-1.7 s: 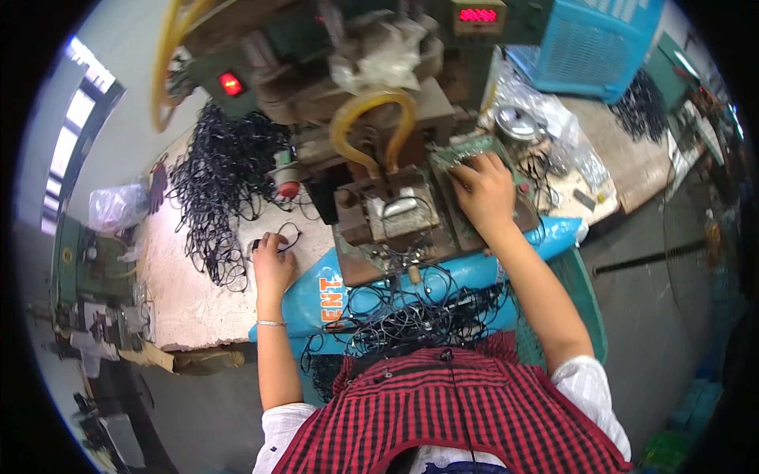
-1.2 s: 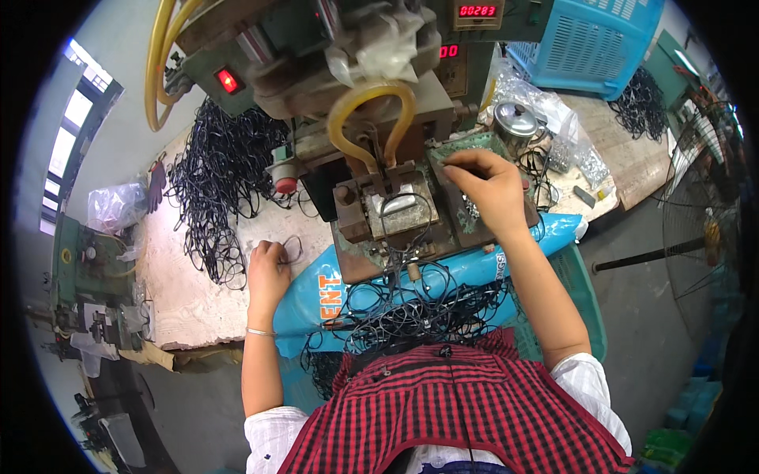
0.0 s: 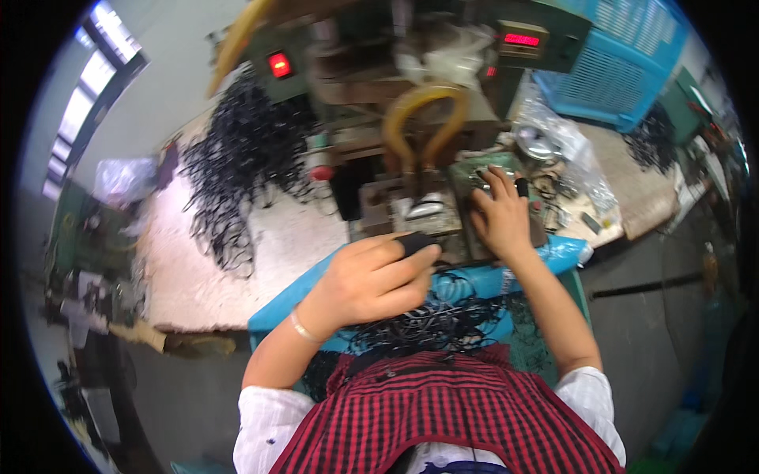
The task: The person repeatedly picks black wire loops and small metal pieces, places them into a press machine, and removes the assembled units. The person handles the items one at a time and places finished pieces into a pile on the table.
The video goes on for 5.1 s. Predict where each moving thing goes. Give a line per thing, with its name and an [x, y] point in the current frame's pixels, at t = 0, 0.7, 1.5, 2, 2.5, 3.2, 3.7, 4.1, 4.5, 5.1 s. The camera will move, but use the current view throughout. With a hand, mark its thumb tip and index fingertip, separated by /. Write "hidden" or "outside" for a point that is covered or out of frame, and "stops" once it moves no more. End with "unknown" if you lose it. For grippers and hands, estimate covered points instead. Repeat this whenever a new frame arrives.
black eyeglass frame: hidden [229, 235] [307, 157] [435, 235] [434, 237] [434, 237] [434, 237] hidden hidden hidden
black eyeglass frame: hidden hidden hidden [290, 246] [290, 246] [297, 224] [290, 150] [433, 236] [431, 236] [426, 238]
left hand: [424, 274]/[421, 277] [250, 235]/[254, 229] [305, 175]/[289, 165] [430, 272]/[425, 274] [323, 236]/[304, 225] [295, 217]/[292, 220] [295, 179]/[280, 172] [422, 269]/[419, 276] [406, 273]/[402, 274] [274, 238]/[267, 243]
right hand: [485, 207]/[485, 193] [506, 191]/[506, 183] [424, 200]/[436, 160] [506, 202]/[511, 196] [510, 199]/[512, 192] [463, 197]/[464, 178] [424, 199]/[434, 162] [496, 206]/[499, 193] [505, 199]/[508, 195] [509, 213]/[510, 205]

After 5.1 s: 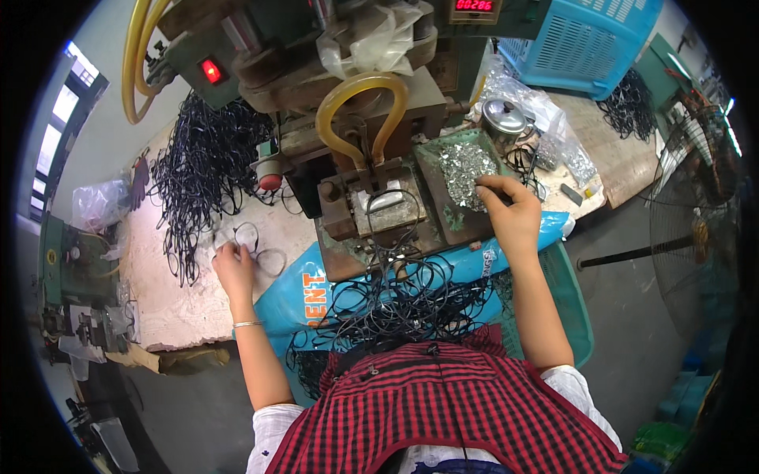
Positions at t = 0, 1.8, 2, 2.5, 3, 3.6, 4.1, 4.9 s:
black eyeglass frame: [249, 251] [397, 225] [397, 225] [397, 225] hidden hidden hidden hidden
black eyeglass frame: hidden [220, 245] [228, 243] [240, 237] [231, 164] [394, 223] stops
left hand: [245, 244]/[239, 249] [211, 233]/[197, 217] [226, 240]/[218, 224] [258, 225]/[257, 223] [238, 185]/[216, 181] [396, 266]/[398, 268] [227, 239]/[219, 222] [230, 238]/[230, 228]
right hand: [479, 190]/[479, 181] [479, 175]/[480, 166] [474, 175]/[476, 167] [409, 181]/[408, 155] [381, 190]/[398, 136] [476, 178]/[480, 173] [490, 174]/[490, 165] [398, 183]/[402, 156]

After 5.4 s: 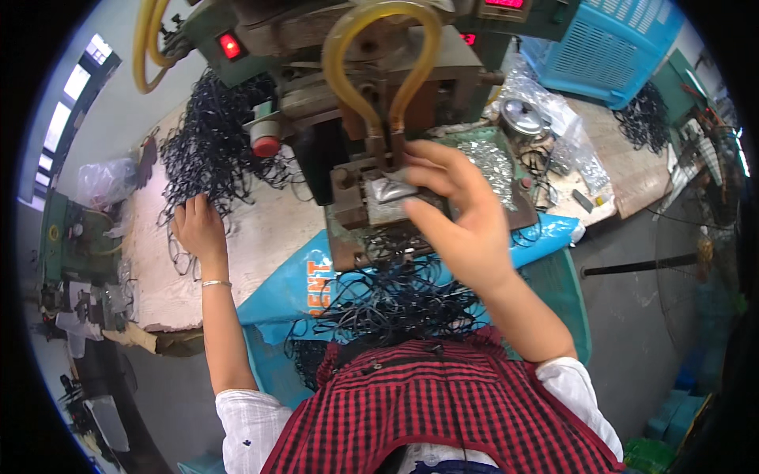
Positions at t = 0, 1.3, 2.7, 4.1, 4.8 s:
black eyeglass frame: [190, 231] [413, 215] [410, 217] hidden hidden
black eyeglass frame: hidden hidden hidden [223, 177] [409, 224]
left hand: [210, 201]/[206, 192] [412, 225]/[429, 249] [348, 334]/[360, 317] [246, 189]/[266, 156] [410, 237]/[416, 263]
right hand: [417, 197]/[422, 148] [496, 170]/[497, 164] [495, 190]/[498, 181] [407, 197]/[414, 136] [490, 190]/[496, 188]

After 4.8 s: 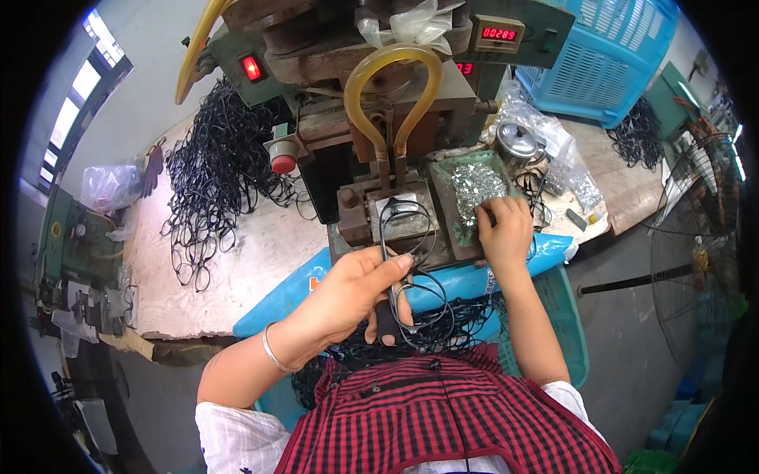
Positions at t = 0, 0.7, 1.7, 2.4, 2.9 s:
black eyeglass frame: [406, 243] [383, 300] [413, 235] [413, 235] hidden
black eyeglass frame: hidden hidden hidden [236, 241] [238, 149]
left hand: [407, 255]/[413, 279] [409, 301]/[417, 299] [349, 267]/[359, 271] [245, 256]/[240, 252] [247, 173]/[260, 151]
right hand: [483, 211]/[488, 209] [480, 194]/[483, 192] [484, 185]/[483, 175] [461, 209]/[461, 196] [398, 200]/[414, 153]

